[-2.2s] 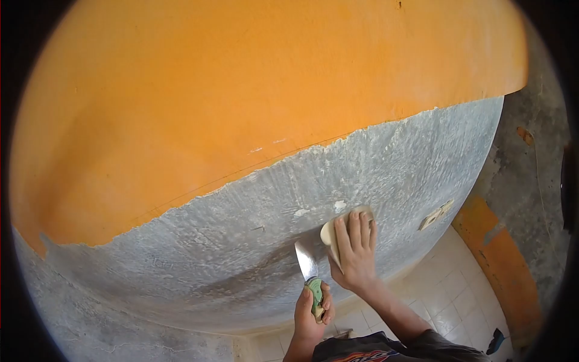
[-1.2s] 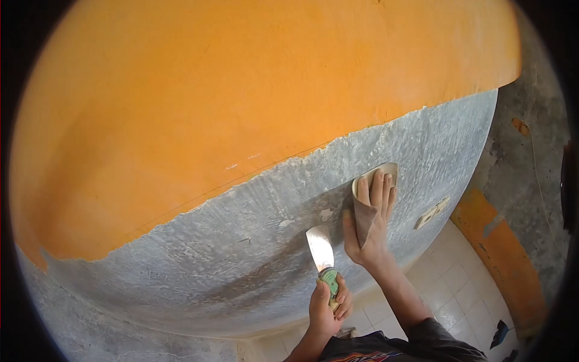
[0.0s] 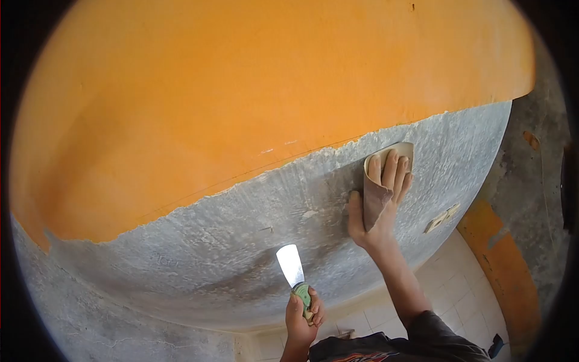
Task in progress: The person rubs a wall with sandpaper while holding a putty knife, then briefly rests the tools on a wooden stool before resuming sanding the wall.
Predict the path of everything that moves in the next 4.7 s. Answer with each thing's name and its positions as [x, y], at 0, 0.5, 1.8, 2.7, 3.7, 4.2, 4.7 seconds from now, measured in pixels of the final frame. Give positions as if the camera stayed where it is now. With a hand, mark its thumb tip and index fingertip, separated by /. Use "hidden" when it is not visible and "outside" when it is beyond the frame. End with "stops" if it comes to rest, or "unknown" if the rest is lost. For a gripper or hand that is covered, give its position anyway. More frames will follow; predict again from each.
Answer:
green-handled putty knife: [299, 284] [301, 283] [225, 299] [213, 305] [237, 304] [241, 299] [263, 295]
folded sheet of sandpaper: [386, 176] [396, 170] [209, 254] [253, 283] [296, 259] [331, 249] [342, 244]
left hand: [291, 296]/[313, 293] [293, 294]/[315, 292] [217, 310]/[238, 308] [205, 312]/[224, 312] [229, 311]/[247, 314] [231, 305]/[252, 310] [250, 303]/[273, 305]
right hand: [349, 196]/[372, 160] [364, 193]/[385, 154] [211, 283]/[194, 256] [245, 294]/[239, 277] [269, 267]/[285, 247] [305, 249]/[328, 233] [320, 249]/[347, 231]

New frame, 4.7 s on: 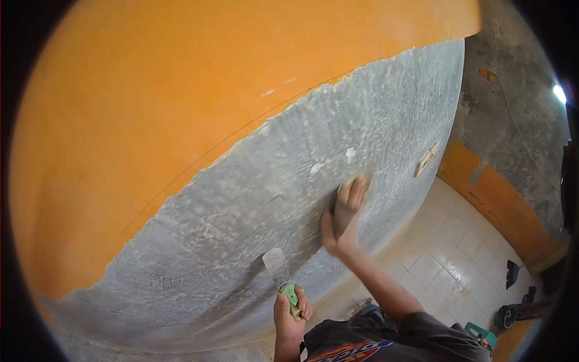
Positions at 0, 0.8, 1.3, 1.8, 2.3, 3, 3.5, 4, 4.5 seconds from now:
green-handled putty knife: [285, 283] [329, 251] [353, 233] [351, 238] [348, 244] [346, 250] [347, 249] [344, 252] [342, 255]
folded sheet of sandpaper: [351, 198] [395, 150] [404, 144] [400, 154] [388, 180] [402, 166] [414, 152] [419, 139] [429, 116]
left hand: [276, 296]/[300, 291] [323, 262]/[342, 260] [351, 241]/[364, 241] [356, 246]/[362, 246] [351, 251]/[359, 248] [347, 259]/[357, 255] [348, 258]/[359, 254] unknown
right hand: [330, 212]/[352, 182] [369, 169]/[388, 139] [382, 157]/[401, 128] [378, 167]/[397, 137] [367, 192]/[385, 164] [383, 175]/[402, 151] [397, 159]/[414, 139] [402, 143]/[418, 124] [414, 119]/[426, 100]

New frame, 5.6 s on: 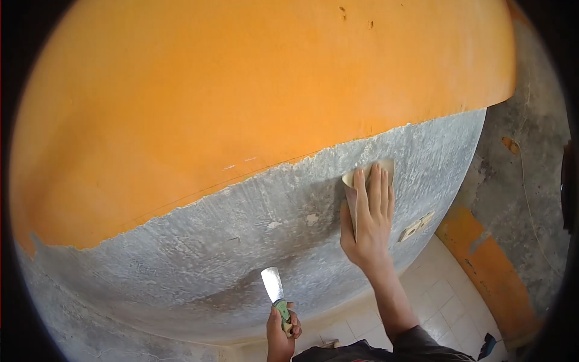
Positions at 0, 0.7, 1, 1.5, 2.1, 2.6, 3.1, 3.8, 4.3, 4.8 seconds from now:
green-handled putty knife: [279, 300] [284, 296] [281, 296] [273, 299] [268, 302] [242, 307] [225, 311] [212, 313] [221, 312] [237, 310]
folded sheet of sandpaper: [366, 189] [367, 180] [366, 171] [356, 183] [331, 234] [304, 252] [277, 278] [246, 279] [310, 263] [313, 251]
left hand: [271, 309]/[292, 306] [276, 305]/[296, 304] [280, 303]/[294, 302] [274, 307]/[287, 304] [269, 310]/[283, 306] [239, 315]/[259, 311] [216, 318]/[239, 319] [204, 318]/[222, 321] [211, 316]/[230, 321] [226, 314]/[246, 319]
right hand: [349, 205]/[361, 172] [352, 206]/[356, 169] [342, 192]/[358, 152] [328, 209]/[344, 174] [307, 250]/[319, 223] [283, 265]/[292, 240] [262, 289]/[267, 268] [230, 288]/[231, 269] [290, 261]/[313, 250] [288, 255]/[314, 239]

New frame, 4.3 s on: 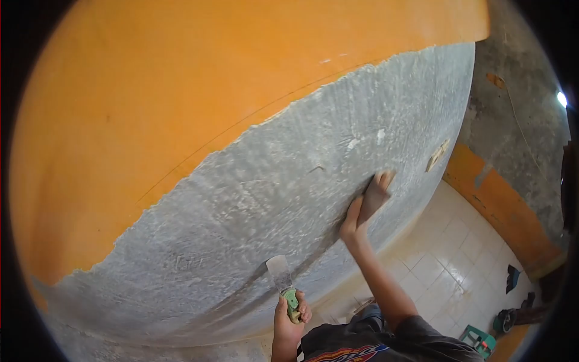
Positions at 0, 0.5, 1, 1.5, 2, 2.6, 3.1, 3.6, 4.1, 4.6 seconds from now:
green-handled putty knife: [287, 289] [305, 279] [321, 266] [344, 250] [371, 213] [374, 217] [366, 225] [362, 229] [339, 248] [296, 275]
folded sheet of sandpaper: [376, 194] [382, 176] [395, 155] [404, 133] [412, 126] [397, 149] [384, 168] [379, 174] [394, 141] [390, 156]
left hand: [277, 298]/[300, 296] [295, 288]/[317, 287] [313, 279]/[332, 273] [342, 262]/[360, 260] [373, 226]/[388, 225] [378, 229]/[390, 225] [369, 235]/[380, 230] [364, 240]/[375, 233] [341, 260]/[354, 252] [293, 289]/[312, 279]
right hand: [353, 200]/[377, 178] [354, 190]/[381, 161] [368, 171]/[391, 138] [378, 155]/[395, 117] [391, 154]/[400, 116] [378, 173]/[387, 138] [368, 187]/[369, 160] [370, 194]/[365, 167] [365, 169]/[363, 144] [356, 175]/[380, 144]

